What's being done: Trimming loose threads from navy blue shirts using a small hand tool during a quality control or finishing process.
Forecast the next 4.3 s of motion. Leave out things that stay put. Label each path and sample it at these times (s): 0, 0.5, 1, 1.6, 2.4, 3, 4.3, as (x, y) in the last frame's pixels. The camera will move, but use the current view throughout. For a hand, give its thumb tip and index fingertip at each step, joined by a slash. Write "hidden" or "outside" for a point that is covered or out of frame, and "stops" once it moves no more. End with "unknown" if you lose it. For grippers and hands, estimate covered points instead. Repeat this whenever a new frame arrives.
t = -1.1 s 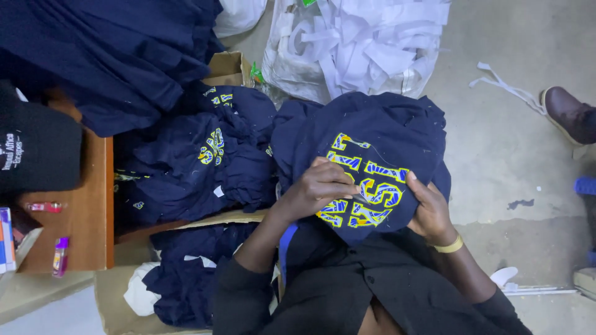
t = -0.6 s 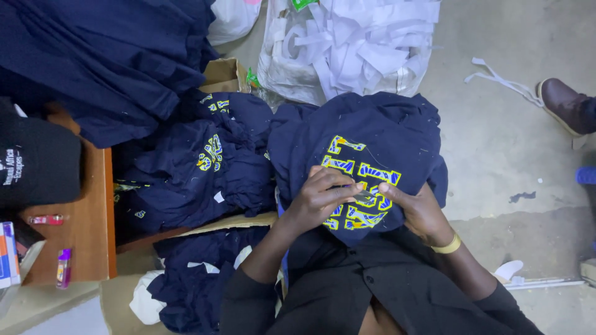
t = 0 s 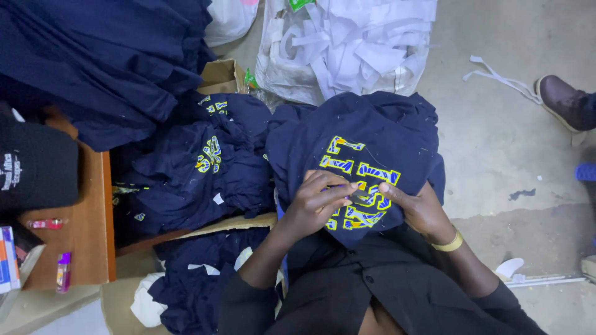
navy shirt with ISK LIONS lettering: (369, 172) (366, 172) (367, 172) (367, 172) (367, 172) (365, 162) (368, 150)
purple thread snips: (358, 194) (354, 202) (352, 197) (352, 196) (358, 191) (366, 227) (331, 210)
left hand: (351, 200)/(355, 189) (347, 205)/(351, 198) (345, 203)/(351, 194) (346, 199)/(349, 194) (354, 193)/(355, 190) (376, 231)/(374, 213) (343, 212)/(331, 192)
right hand: (381, 181)/(378, 172) (379, 179)/(375, 170) (377, 179)/(372, 170) (377, 182)/(375, 173) (380, 173)/(377, 159) (404, 199)/(398, 172) (365, 210)/(352, 194)

